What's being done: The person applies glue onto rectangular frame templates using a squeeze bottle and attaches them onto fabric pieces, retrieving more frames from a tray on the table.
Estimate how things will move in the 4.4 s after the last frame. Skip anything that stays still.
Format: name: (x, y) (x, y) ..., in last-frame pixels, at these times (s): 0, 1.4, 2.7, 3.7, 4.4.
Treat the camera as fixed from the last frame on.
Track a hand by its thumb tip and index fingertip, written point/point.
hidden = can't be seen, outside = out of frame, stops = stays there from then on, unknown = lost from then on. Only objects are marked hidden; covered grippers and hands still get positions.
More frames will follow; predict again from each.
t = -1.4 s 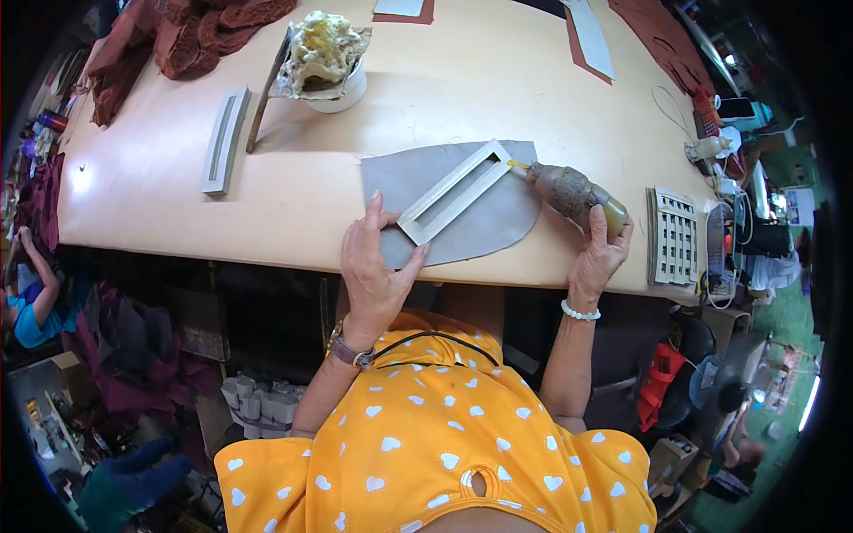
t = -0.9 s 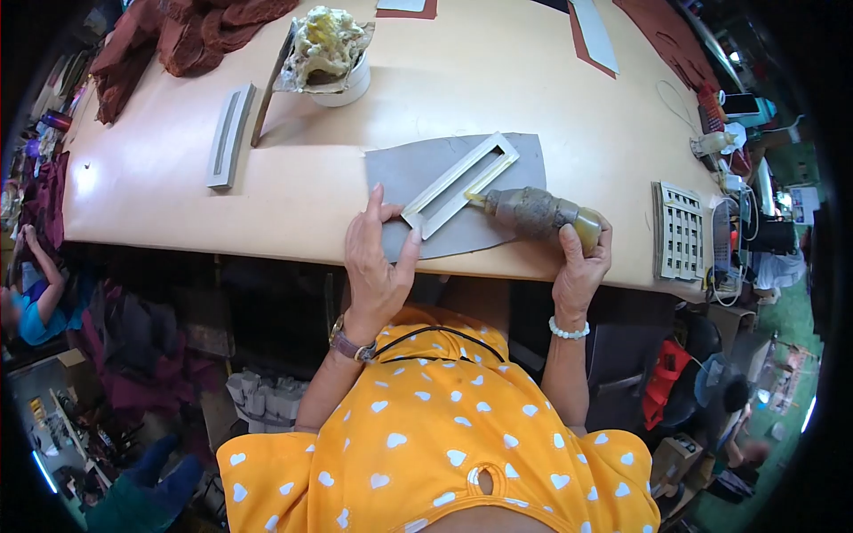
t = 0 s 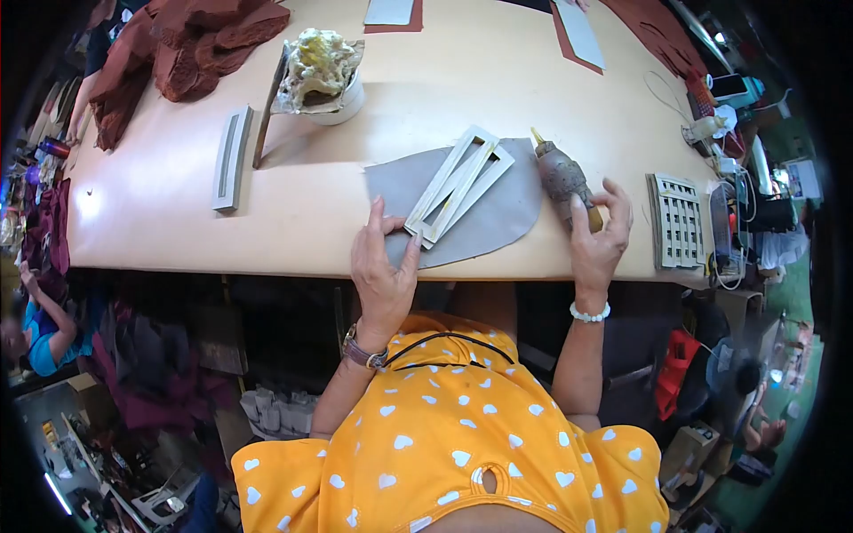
tape-wrapped glue squeeze bottle: (564, 180) (546, 192) (557, 190) (560, 165) (523, 198)
grey slotted rectangular frame: (452, 185) (676, 215) hidden hidden hidden
left hand: (410, 239)/(377, 196) (402, 234)/(380, 200) (422, 251)/(387, 209) stops
right hand: (585, 199)/(597, 198) (717, 218)/(712, 219) (562, 218)/(597, 191) (580, 172)/(598, 160) (541, 205)/(563, 185)

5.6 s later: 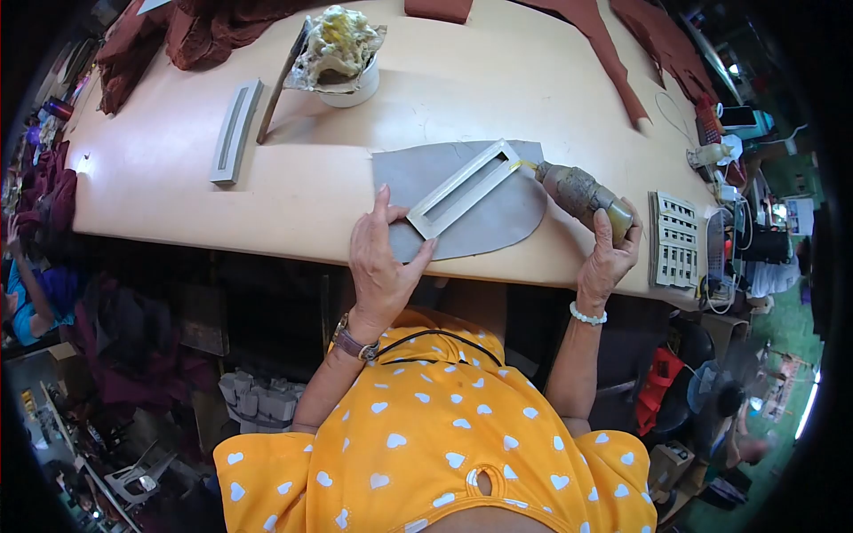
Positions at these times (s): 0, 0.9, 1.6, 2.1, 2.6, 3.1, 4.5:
tape-wrapped glue squeeze bottle: (581, 196) (515, 240) (574, 176) (579, 182) (579, 182) (579, 182) (584, 189)
grey slotted rectangular frame: (464, 189) (464, 189) (466, 190) (464, 190) (489, 189) (671, 269) hidden
left hand: (425, 242)/(384, 185) (404, 230)/(380, 186) (413, 233)/(383, 184) (416, 233)/(386, 184) (408, 232)/(402, 210) (403, 229)/(384, 188) (424, 245)/(391, 189)
right hand: (599, 211)/(621, 199) (536, 254)/(560, 228) (588, 200)/(602, 199) (518, 161)/(518, 154) (578, 167)/(571, 165) (718, 274)/(716, 270) (601, 208)/(625, 192)

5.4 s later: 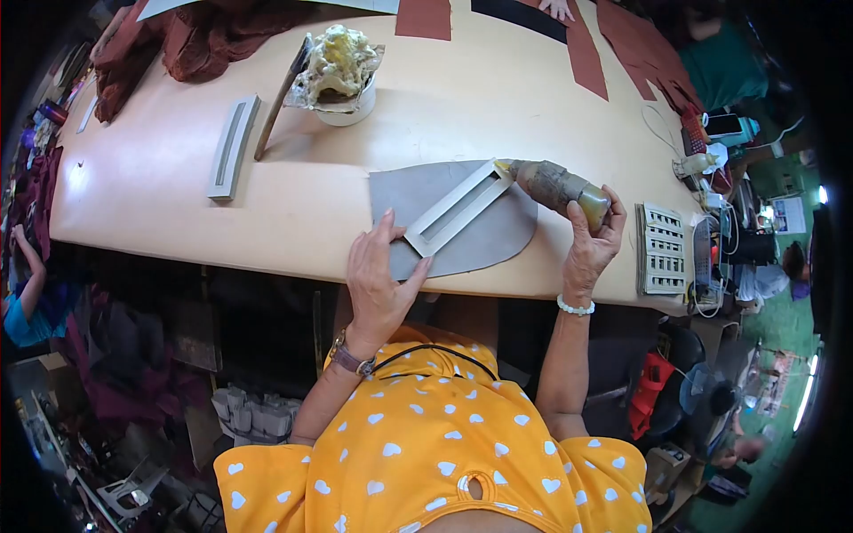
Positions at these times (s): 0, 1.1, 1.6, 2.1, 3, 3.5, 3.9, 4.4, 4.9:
tape-wrapped glue squeeze bottle: (560, 191) (483, 245) (564, 220) (570, 208) (516, 262) (566, 185) stops
left hand: (423, 261)/(390, 208) (420, 259)/(378, 203) (420, 261)/(380, 204) (419, 260)/(383, 205) (401, 249)/(381, 205) (407, 250)/(385, 207) (414, 250)/(389, 205) stops
right hand: (569, 204)/(601, 187) (500, 263)/(535, 230) (591, 232)/(598, 218) (592, 220)/(608, 211) (555, 267)/(554, 244) (579, 203)/(588, 204) (511, 178)/(512, 161) stops

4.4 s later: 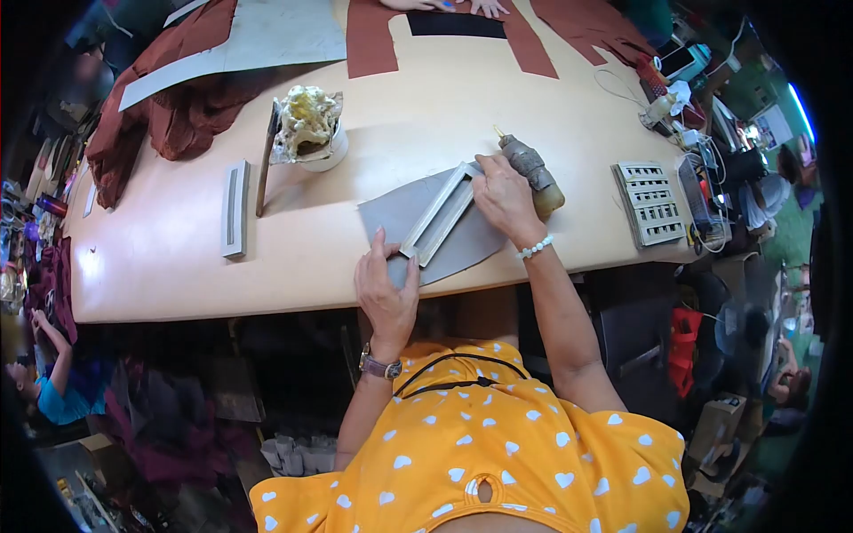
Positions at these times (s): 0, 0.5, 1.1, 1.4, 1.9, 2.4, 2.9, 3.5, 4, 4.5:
grey slotted rectangular frame: (441, 215) (441, 214) (440, 215) (441, 214) (441, 207) (562, 150) (680, 189) (672, 198) stops
left hand: (410, 261)/(379, 227) (411, 263)/(381, 231) (410, 260)/(383, 231) (413, 259)/(385, 230) (410, 260)/(382, 229) (407, 261)/(385, 233) (400, 264)/(385, 235) (392, 270)/(380, 245) (388, 271)/(377, 246) (397, 269)/(371, 239)
right hand: (482, 176)/(480, 161) (484, 178)/(481, 160) (480, 178)/(481, 176) (482, 179)/(482, 177) (480, 169)/(477, 165) (629, 172)/(624, 161) (700, 224)/(699, 220) (689, 231)/(691, 226) (694, 242)/(698, 240) (568, 196)/(595, 173)

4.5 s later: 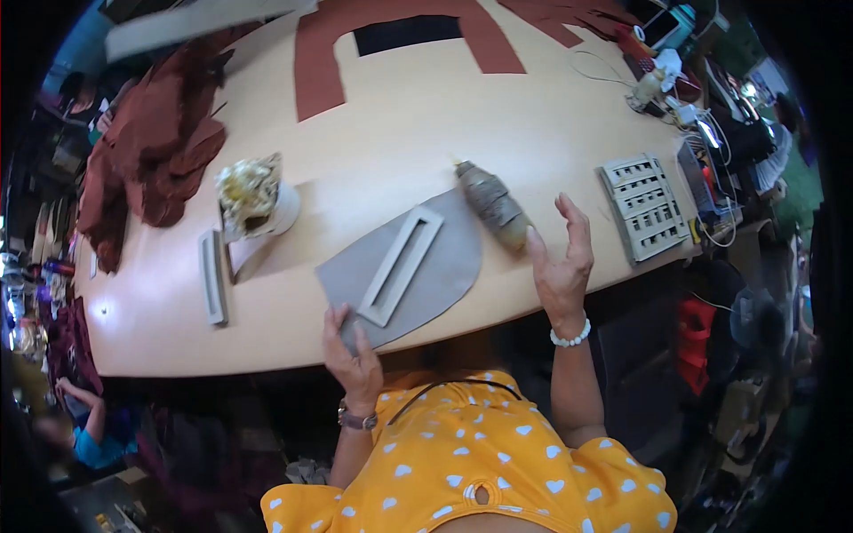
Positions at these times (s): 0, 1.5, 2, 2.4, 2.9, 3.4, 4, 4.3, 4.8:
tape-wrapped glue squeeze bottle: (493, 205) (489, 209) (484, 208) (484, 207) (446, 261) (434, 291) (514, 220) (508, 221) (478, 260)
left hand: (358, 329)/(327, 306) (381, 326)/(331, 299) stops
right hand: (533, 231)/(565, 198) (510, 212)/(530, 191) (506, 206)/(523, 195) (502, 206)/(520, 191) (463, 264)/(487, 237) (458, 272)/(462, 255) (545, 220)/(551, 210) (534, 221)/(545, 211) (500, 260)/(516, 237)

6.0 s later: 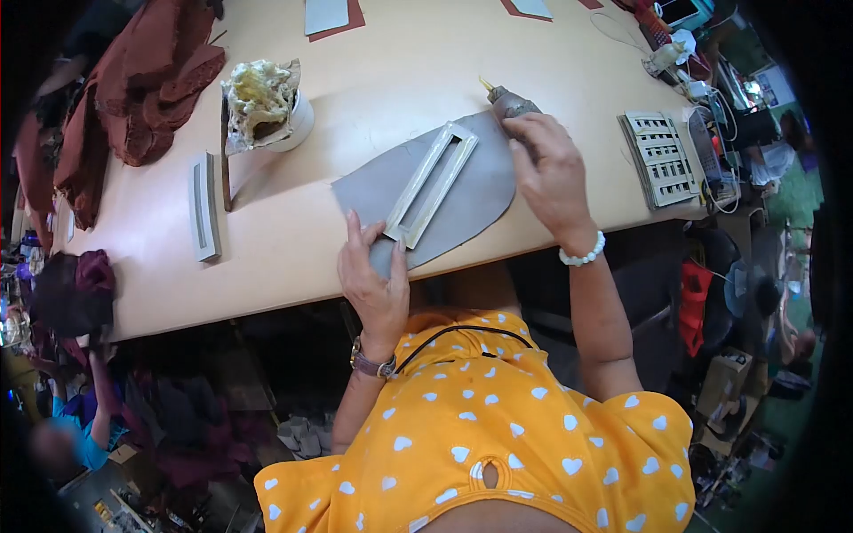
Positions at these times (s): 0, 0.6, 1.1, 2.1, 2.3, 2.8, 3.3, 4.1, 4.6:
right hand: (516, 143)/(513, 131) (469, 142)/(475, 138) (469, 135)/(473, 132) (472, 127)/(466, 124) (476, 126)/(467, 120) (476, 126)/(462, 118) (471, 119)/(462, 114) (472, 127)/(455, 112) (463, 113)/(454, 97)

